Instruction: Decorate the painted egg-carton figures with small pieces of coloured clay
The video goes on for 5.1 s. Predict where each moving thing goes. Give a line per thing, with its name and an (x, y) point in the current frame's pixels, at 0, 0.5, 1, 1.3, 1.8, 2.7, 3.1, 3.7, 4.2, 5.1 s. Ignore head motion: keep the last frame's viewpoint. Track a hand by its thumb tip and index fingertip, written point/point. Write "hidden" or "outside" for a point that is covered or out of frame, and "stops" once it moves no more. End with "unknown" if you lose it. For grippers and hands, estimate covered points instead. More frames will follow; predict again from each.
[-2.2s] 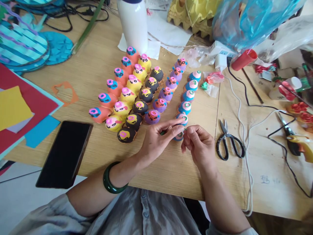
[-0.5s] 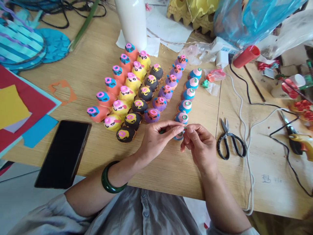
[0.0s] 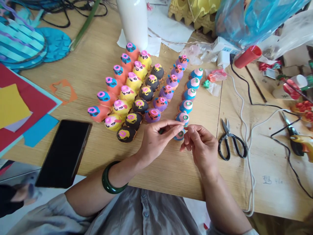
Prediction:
left hand: (183, 126)/(184, 125) (186, 131)/(187, 129) (187, 129)/(190, 131) (185, 129)/(189, 132) (185, 125)/(186, 129) (184, 125)/(185, 129) (184, 124)/(184, 131) (182, 123)/(176, 136) (187, 123)/(185, 132) (184, 126)/(187, 126)
right hand: (190, 127)/(186, 130) (187, 129)/(188, 128) (187, 132)/(187, 127) (186, 133)/(182, 127) (186, 132)/(187, 124) (184, 133)/(185, 124) (184, 133)/(183, 125) (189, 132)/(186, 126) (184, 133)/(183, 126) (187, 128)/(186, 129)

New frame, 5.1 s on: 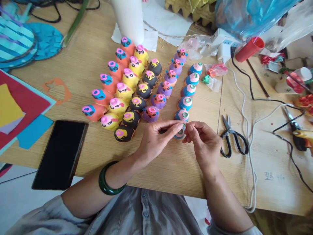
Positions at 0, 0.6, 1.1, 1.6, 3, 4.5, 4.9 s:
small piece of green clay: (184, 125) (184, 127) (186, 128) (184, 129) (161, 123) hidden hidden
left hand: (184, 124)/(187, 123) (184, 121)/(185, 132) (188, 131)/(189, 125) (184, 128)/(184, 129) (164, 109)/(176, 110) (170, 135)/(168, 129) (174, 120)/(172, 124)
right hand: (187, 126)/(186, 127) (191, 126)/(187, 130) (190, 125)/(187, 135) (187, 126)/(185, 134) (194, 122)/(193, 118) (204, 116)/(202, 115) (199, 121)/(199, 120)

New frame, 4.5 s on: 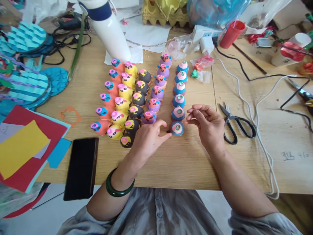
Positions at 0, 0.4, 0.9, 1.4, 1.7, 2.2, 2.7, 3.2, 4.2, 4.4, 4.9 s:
blue egg-carton strip with pink tops: (179, 95) (179, 95) (179, 95) (179, 95) (179, 95) (179, 95) (179, 95) (179, 95) (181, 100) (179, 110) (176, 121)
small piece of green clay: hidden hidden (167, 133) (167, 120) (164, 129) hidden hidden hidden hidden hidden hidden
left hand: (170, 134)/(168, 129) (167, 118)/(168, 123) (168, 121)/(173, 121) (164, 117)/(171, 118) (163, 113)/(167, 117) (178, 124)/(180, 134) (173, 122)/(179, 121) (182, 129)/(183, 118) (166, 112)/(158, 129) (170, 114)/(166, 125) (171, 115)/(171, 128)
right hand: (194, 108)/(194, 108) (191, 113)/(191, 114) (173, 133)/(169, 130) (169, 137)/(162, 131) (175, 132)/(169, 129) (176, 132)/(172, 123) (184, 121)/(184, 120) (184, 121)/(184, 133) (181, 120)/(176, 109) (184, 121)/(178, 115) (183, 135)/(174, 123)

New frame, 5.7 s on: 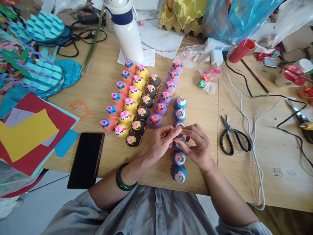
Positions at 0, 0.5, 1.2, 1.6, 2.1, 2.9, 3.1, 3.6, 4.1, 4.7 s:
small clear plastic bag of green clay: (206, 86) (206, 86) (206, 86) (206, 86) (206, 85) (198, 96) (184, 119) (186, 127) (191, 128) (195, 131)
left hand: (180, 127)/(173, 140) (176, 125)/(179, 120) (176, 122)/(175, 133) (177, 124)/(178, 129) (175, 129)/(176, 131) (182, 128)/(184, 129) (190, 123)/(187, 127) (190, 129)/(184, 138) (186, 134)/(185, 140) (183, 128)/(195, 119)
right hand: (176, 138)/(176, 133) (191, 126)/(190, 123) (207, 115)/(203, 115) (213, 95)/(209, 90) (215, 92)/(216, 89) (207, 99)/(207, 102) (189, 124)/(190, 126) (187, 131)/(189, 127) (198, 127)/(196, 132) (194, 127)/(192, 131)

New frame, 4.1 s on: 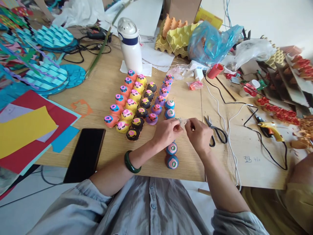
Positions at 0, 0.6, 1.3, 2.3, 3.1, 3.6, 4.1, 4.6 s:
small clear plastic bag of green clay: (182, 123) (185, 122) (177, 124) (180, 124) (187, 123) (186, 125) (188, 126) (184, 125)
left hand: (178, 127)/(178, 131) (177, 118)/(185, 112) (175, 125)/(184, 105) (180, 126)/(187, 122) (188, 120)/(186, 121) (195, 124)/(186, 122) (198, 127)/(188, 125) (194, 129)/(188, 124)
right hand: (188, 122)/(186, 127) (184, 121)/(183, 125) (179, 123)/(177, 127) (185, 125)/(181, 124) (194, 121)/(191, 121) (189, 125)/(188, 128) (194, 126)/(191, 123) (205, 123)/(203, 120)

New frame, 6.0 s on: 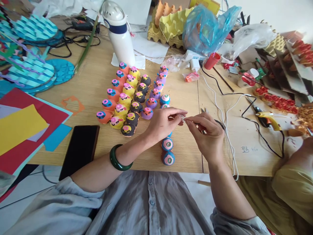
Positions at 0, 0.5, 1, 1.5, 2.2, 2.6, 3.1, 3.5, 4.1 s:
small clear plastic bag of green clay: (182, 119) (182, 122) (183, 123) (183, 123) (182, 121) (183, 122) (180, 124) (181, 120) (174, 125)
left hand: (182, 115)/(188, 113) (181, 119)/(189, 115) (181, 121)/(189, 119) (179, 119)/(187, 118) (177, 114)/(183, 113) (178, 116)/(184, 116) (175, 117)/(181, 117) (175, 117)/(181, 113) (176, 119)/(177, 120)
right hand: (187, 121)/(184, 121) (185, 121)/(182, 122) (184, 123)/(184, 127) (189, 122)/(186, 124) (210, 158)/(209, 161) unknown

